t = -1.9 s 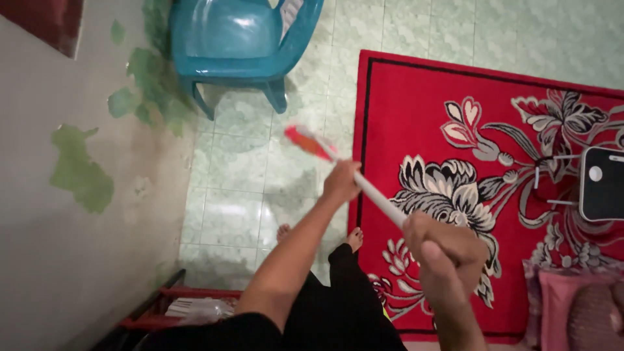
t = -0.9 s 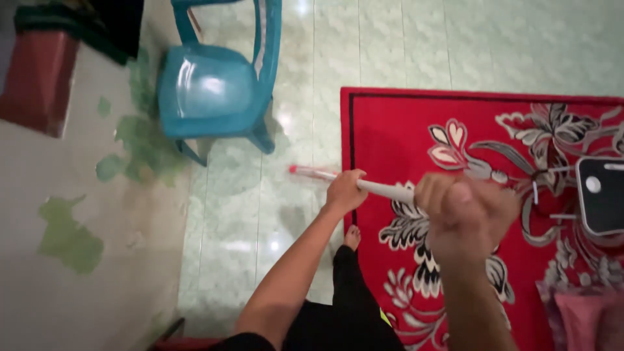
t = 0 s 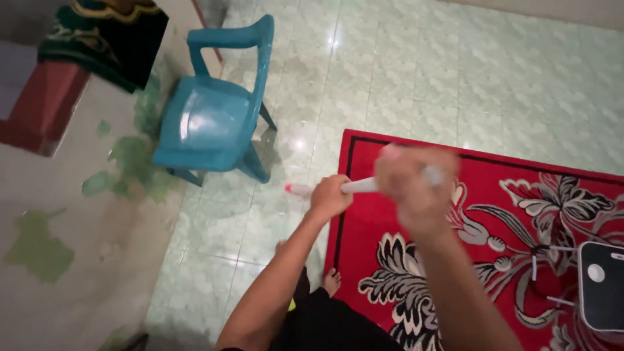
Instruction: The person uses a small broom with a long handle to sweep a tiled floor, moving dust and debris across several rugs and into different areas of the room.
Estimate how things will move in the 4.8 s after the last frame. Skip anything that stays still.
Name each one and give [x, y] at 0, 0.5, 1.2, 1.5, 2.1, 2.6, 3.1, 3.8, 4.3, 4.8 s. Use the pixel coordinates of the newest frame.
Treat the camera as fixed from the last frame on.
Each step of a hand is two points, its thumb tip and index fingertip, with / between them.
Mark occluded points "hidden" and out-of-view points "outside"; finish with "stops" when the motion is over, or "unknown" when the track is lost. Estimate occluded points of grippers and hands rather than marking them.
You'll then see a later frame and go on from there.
long-handled broom with red head: [353, 187] [334, 147] [305, 146] [351, 104] [391, 38] outside outside outside outside outside
left hand: [347, 190]/[350, 186] [341, 161]/[341, 153] [308, 177]/[307, 165] [351, 138]/[345, 127] [387, 78]/[383, 71] [389, 30]/[388, 16] outside outside outside [261, 31]/[259, 35]
right hand: [392, 152]/[401, 187] [350, 101]/[359, 133] [358, 53]/[358, 74] [398, 20]/[410, 40] outside outside outside outside outside outside

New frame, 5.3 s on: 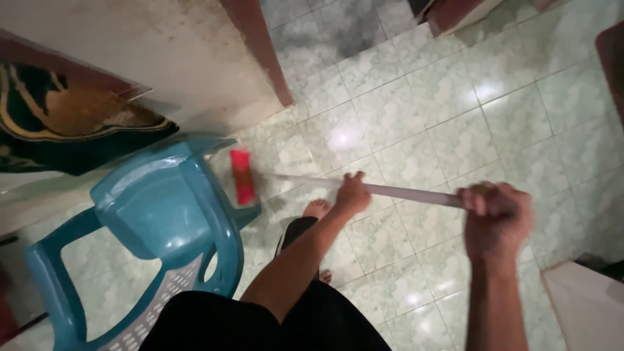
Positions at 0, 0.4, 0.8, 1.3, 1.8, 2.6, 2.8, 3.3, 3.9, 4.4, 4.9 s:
long-handled broom with red head: [373, 189] [429, 233] [387, 319] outside outside outside outside outside outside outside [344, 270]
left hand: [365, 193]/[362, 175] [415, 232]/[419, 209] [381, 283]/[386, 272] outside outside outside outside outside outside outside [338, 233]/[348, 219]
right hand: [511, 193]/[502, 220] outside outside outside outside outside outside outside outside outside outside

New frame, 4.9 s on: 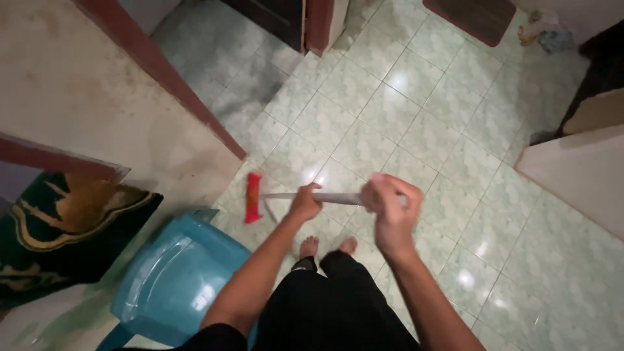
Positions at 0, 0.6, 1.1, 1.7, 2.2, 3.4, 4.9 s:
long-handled broom with red head: [325, 197] [424, 148] [360, 113] [376, 58] [452, 81] outside outside
left hand: [321, 200]/[322, 186] [404, 167]/[404, 163] [345, 137]/[351, 132] [361, 102]/[361, 104] [424, 127]/[423, 129] [424, 7]/[422, 10] outside
right hand: [383, 176]/[381, 205] [573, 107]/[550, 156] [425, 74]/[416, 102] outside/[461, 22] [557, 8]/[511, 35] outside outside

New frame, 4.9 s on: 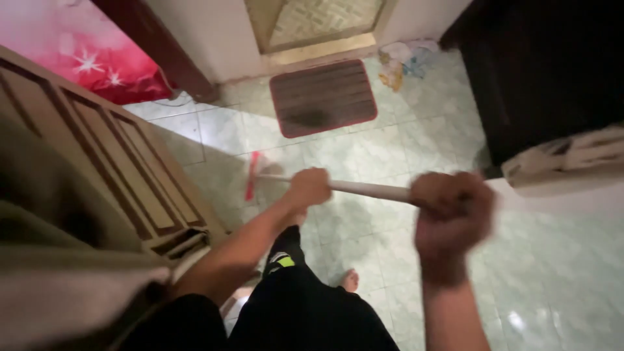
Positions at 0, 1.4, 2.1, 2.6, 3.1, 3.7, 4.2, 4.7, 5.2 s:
long-handled broom with red head: [335, 185] [271, 114] [300, 156] [403, 241] [403, 249] [444, 240] [465, 184] [490, 213] [556, 263]
left hand: [325, 191]/[323, 187] [272, 121]/[265, 117] [295, 172]/[297, 164] [386, 245]/[383, 247] [378, 249]/[375, 250] [404, 234]/[402, 232] [426, 191]/[426, 191] [446, 222]/[438, 216] [511, 278]/[506, 270]
right hand: [478, 179]/[458, 214] [293, 112]/[289, 125] [353, 165]/[332, 196] [498, 310]/[452, 335] [508, 323]/outside outside [584, 207]/[555, 228] outside outside/[615, 290]

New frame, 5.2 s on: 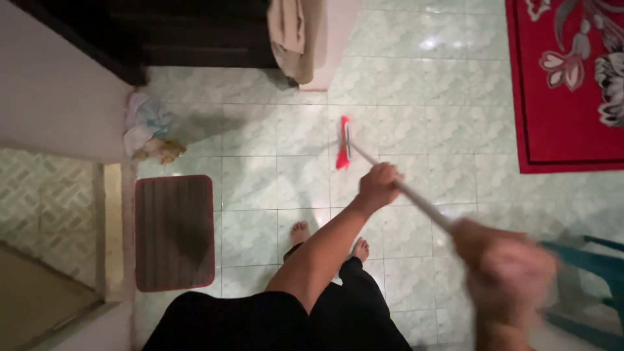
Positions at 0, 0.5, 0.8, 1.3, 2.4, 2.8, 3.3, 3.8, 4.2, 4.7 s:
long-handled broom with red head: [403, 187] [446, 251] [453, 191] [571, 273] outside [612, 174] [609, 165] [586, 145] outside outside
left hand: [404, 180]/[395, 176] [420, 252]/[425, 247] [427, 184]/[428, 177] [517, 274]/[512, 268] [580, 195]/[566, 192] [543, 201]/[531, 197] [540, 187]/[529, 183] [525, 164]/[520, 166] [598, 219]/[588, 217] [577, 239]/[576, 242]
right hand: [437, 260]/[452, 273] [557, 301]/[546, 309] [537, 240]/[538, 262] outside outside outside outside outside outside outside

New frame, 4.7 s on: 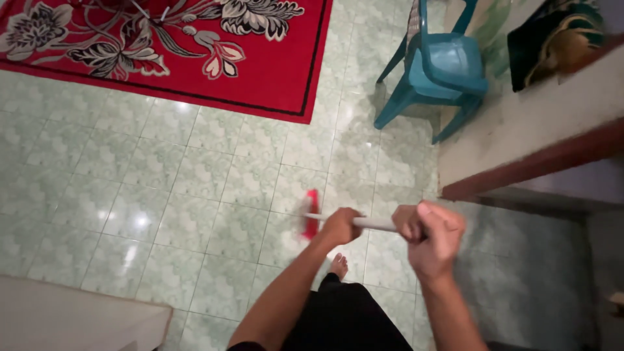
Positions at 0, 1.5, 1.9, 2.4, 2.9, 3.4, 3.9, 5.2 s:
long-handled broom with red head: [362, 222] [303, 135] [349, 95] [321, 89] [369, 30] [279, 52] outside outside
left hand: [358, 227]/[362, 223] [311, 157]/[315, 156] [360, 126]/[358, 127] [319, 117]/[318, 119] [374, 69]/[369, 74] [285, 85]/[283, 87] [284, 37]/[281, 42] outside
right hand: [423, 208]/[420, 235] [365, 74]/[356, 102] [373, 12]/[375, 46] [378, 14]/[380, 40] outside outside outside outside

